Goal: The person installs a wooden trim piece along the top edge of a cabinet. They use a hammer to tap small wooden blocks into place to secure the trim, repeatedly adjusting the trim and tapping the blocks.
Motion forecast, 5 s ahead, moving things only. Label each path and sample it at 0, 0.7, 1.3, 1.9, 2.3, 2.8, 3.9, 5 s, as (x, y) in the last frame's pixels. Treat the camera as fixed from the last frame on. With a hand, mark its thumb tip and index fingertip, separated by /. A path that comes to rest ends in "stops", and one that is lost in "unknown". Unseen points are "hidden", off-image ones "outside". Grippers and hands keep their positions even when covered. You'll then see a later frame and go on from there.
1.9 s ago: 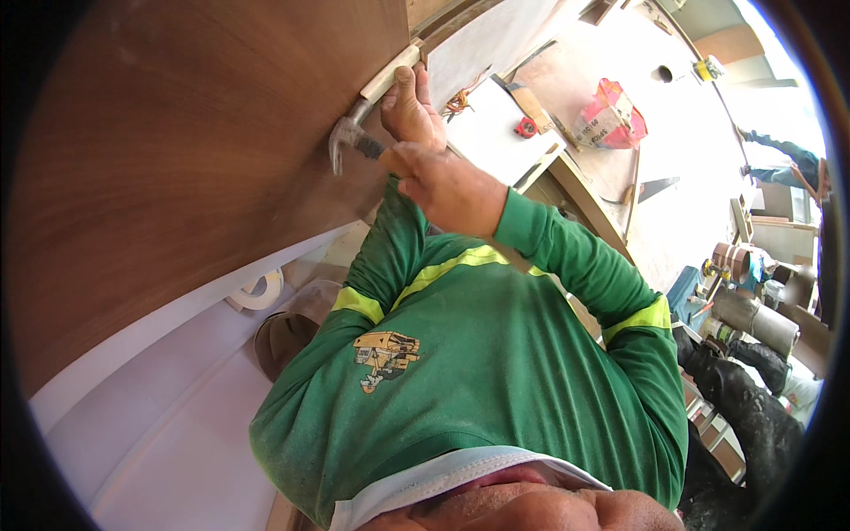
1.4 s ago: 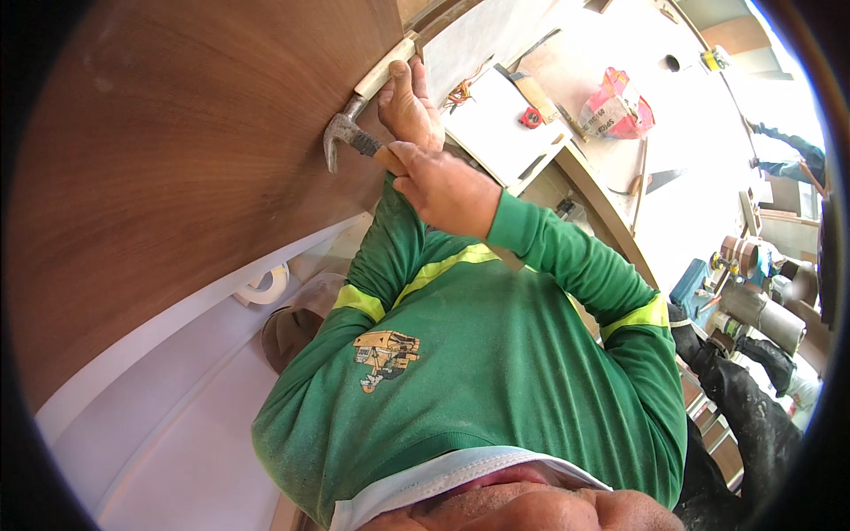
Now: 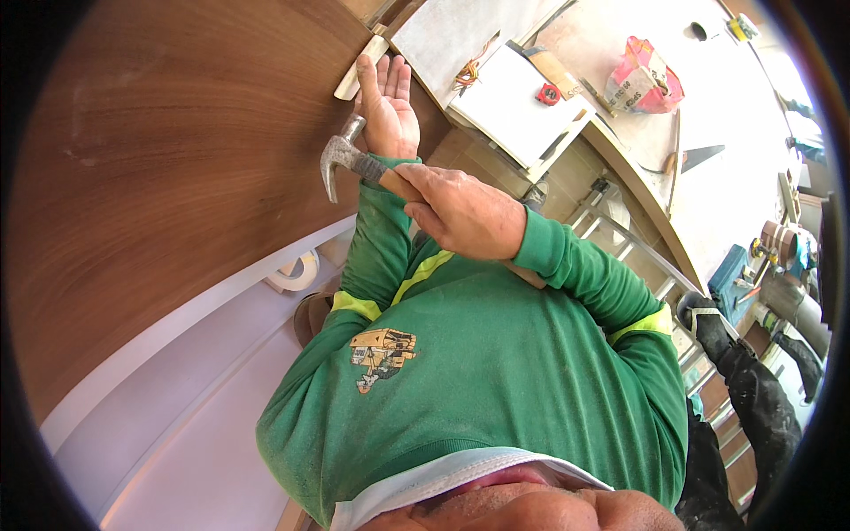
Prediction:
claw hammer with wooden handle: (405, 189) (395, 183) (386, 164) (383, 170) (411, 207) (521, 190) (543, 162) (619, 153)
small pale wooden block: (360, 68) (365, 69) (371, 65) (370, 64) (370, 81) (401, 97) (406, 84) (412, 120)
left hand: (357, 63)/(372, 59) (362, 62)/(384, 60) (368, 56)/(393, 59) (370, 55)/(392, 59) (373, 71)/(392, 65) (418, 102)/(381, 66) (426, 96)/(386, 53) (409, 102)/(411, 92)
right hand: (417, 210)/(403, 179) (406, 206)/(396, 173) (385, 176)/(382, 160) (382, 184)/(379, 164) (406, 224)/(397, 193) (512, 200)/(511, 174) (541, 172)/(535, 151) (613, 150)/(603, 135)

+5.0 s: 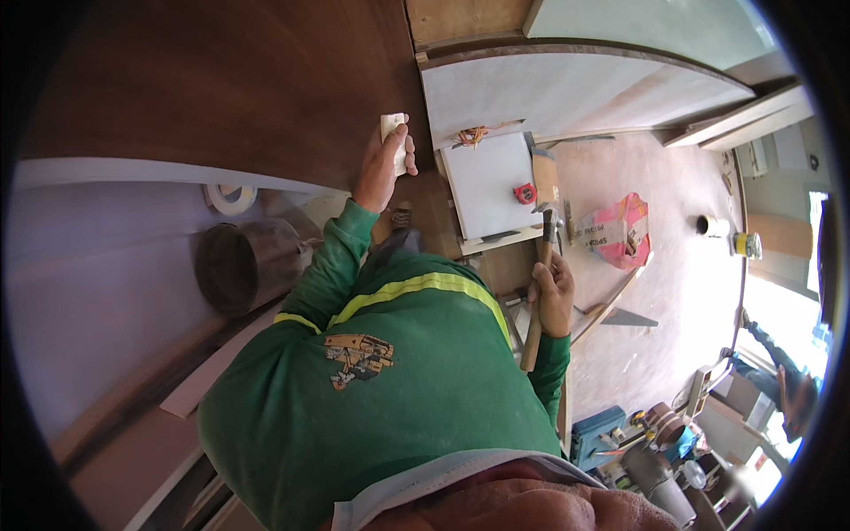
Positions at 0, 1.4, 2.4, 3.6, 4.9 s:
claw hammer with wooden handle: (545, 271) (469, 288) (582, 196) (594, 209) (635, 137)
small pale wooden block: (393, 141) (435, 205) hidden (408, 233) (371, 140)
brown cabinet door with white inner face: (239, 86) (239, 86) (239, 86) (185, 156) (230, 291)
left hand: (400, 126)/(410, 119) (424, 214)/(438, 210) outside (382, 207)/(383, 188) (394, 133)/(393, 129)
right hand: (540, 265)/(541, 249) (470, 276)/(475, 268) (575, 172)/(568, 176) (582, 206)/(576, 207) (637, 146)/(628, 114)

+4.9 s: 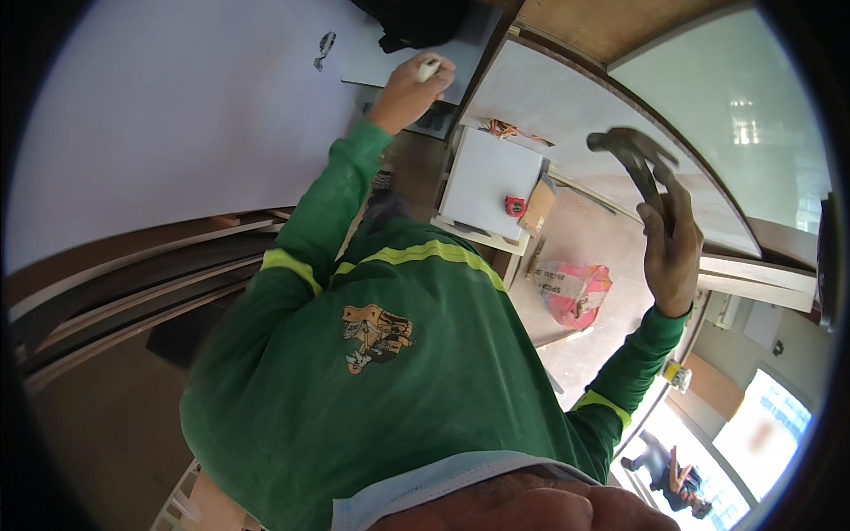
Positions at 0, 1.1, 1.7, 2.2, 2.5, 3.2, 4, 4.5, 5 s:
claw hammer with wooden handle: (655, 196) (491, 9) (497, 13) (502, 10) (497, 8) (491, 8) (487, 10) (473, 4) (601, 146)
small pale wooden block: (428, 70) (499, 69) (498, 70) (496, 67) (495, 67) (497, 68) (495, 68) (483, 64) (498, 59)
left hand: (451, 76)/(451, 74) (529, 74)/(512, 63) (530, 74)/(511, 63) (529, 72)/(510, 62) (528, 72)/(510, 62) (529, 74)/(511, 64) (527, 74)/(511, 64) (518, 67)/(507, 52) (520, 61)/(514, 38)
right hand: (653, 204)/(660, 176) (501, 7)/outside (502, 15)/(491, 5) (512, 7)/(505, 0) (506, 10)/(501, 1) (503, 2)/outside (500, 4)/(504, 3) outside (596, 154)/(608, 118)

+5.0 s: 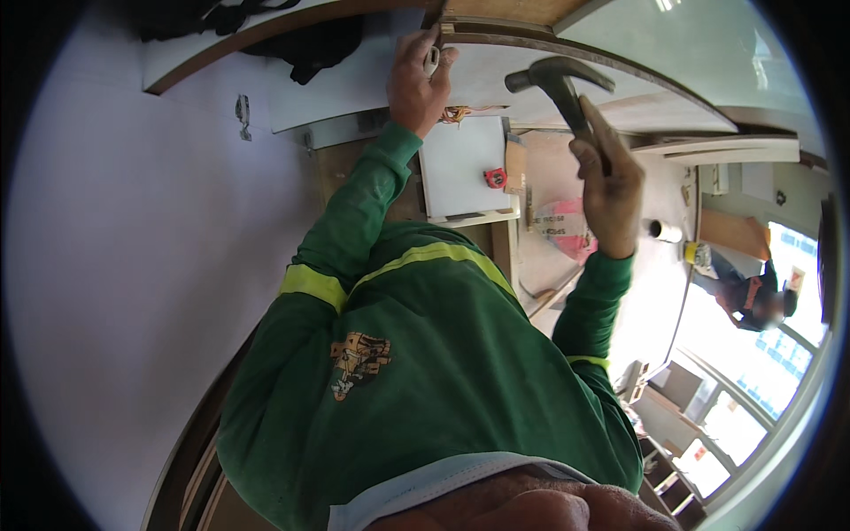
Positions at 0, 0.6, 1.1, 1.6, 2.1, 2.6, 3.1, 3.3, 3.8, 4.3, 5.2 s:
claw hammer with wooden handle: (584, 133) (538, 178) (536, 184) (547, 175) hidden hidden hidden hidden hidden hidden (515, 239)
small pale wooden block: (432, 60) (419, 78) (426, 83) (424, 100) (433, 104) (441, 102) (439, 102) (438, 103) hidden hidden (425, 89)
left hand: (456, 53)/(439, 29) (439, 71)/(418, 52) (446, 81)/(418, 47) (441, 98)/(421, 65) (448, 107)/(426, 73) (449, 107)/(432, 71) (450, 109)/(432, 74) (447, 108)/(432, 70) (450, 108)/(435, 75) (449, 107)/(433, 75) (457, 85)/(430, 40)
right hand: (580, 142)/(583, 101) (544, 191)/(554, 163) (543, 194)/(554, 168) (545, 182)/(552, 157) (443, 2)/outside (418, 5)/outside (433, 8)/outside (425, 6)/(438, 0) (423, 11)/(441, 8) (416, 6)/outside (515, 241)/(516, 227)

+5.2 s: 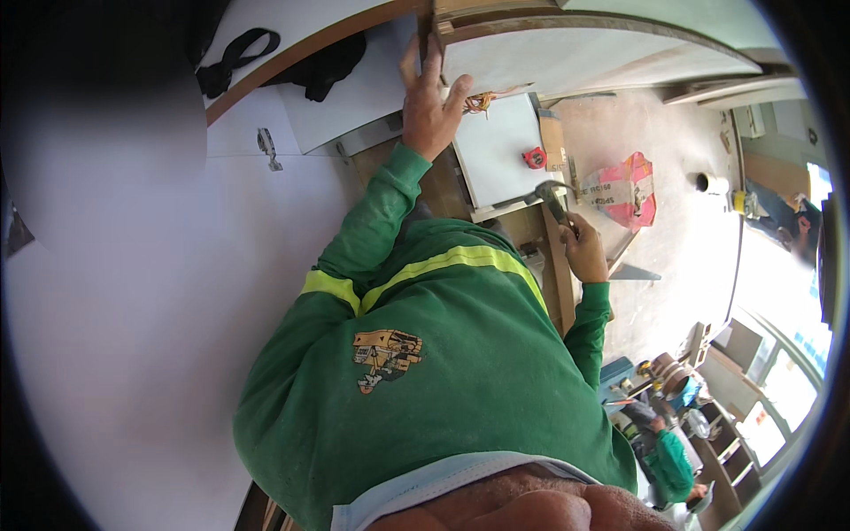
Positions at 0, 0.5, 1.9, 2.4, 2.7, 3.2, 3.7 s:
claw hammer with wooden handle: (564, 223) (532, 257) (554, 270) (569, 245) (567, 244) (579, 209) (579, 209)
small pale wooden block: (445, 93) (449, 91) (524, 198) (578, 178) (555, 159) (583, 157) (583, 157)
left hand: (478, 81)/(438, 38) (475, 88)/(432, 40) (526, 196)/(513, 172) (566, 180)/(567, 165) (554, 151)/(546, 145) (562, 198)/(560, 188) (611, 288)/(619, 283)
right hand: (564, 227)/(564, 212) (528, 259)/(531, 254) (559, 258)/(557, 258) (568, 236)/(560, 239) (547, 238)/(546, 245) (540, 245)/(540, 248) (580, 323)/(570, 330)

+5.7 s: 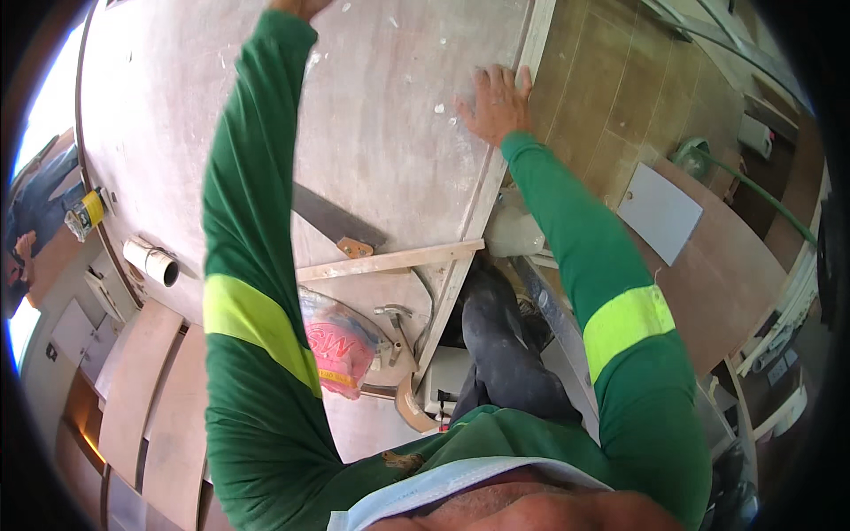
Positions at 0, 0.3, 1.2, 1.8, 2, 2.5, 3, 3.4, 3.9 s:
wooden hand plane: hidden (416, 205) (459, 467) (465, 513) (471, 530) (471, 530) (472, 530) (473, 529) outside
left hand: outside (426, 247)/(434, 234) (474, 470)/(467, 451) (476, 512)/(471, 499) (480, 519)/(476, 513) outside (473, 523)/(471, 525) (469, 523)/(471, 522) outside
right hand: (459, 98)/(479, 70) (466, 96)/(488, 66) (416, 485)/(427, 456) (460, 524)/(450, 518) outside outside outside outside outside

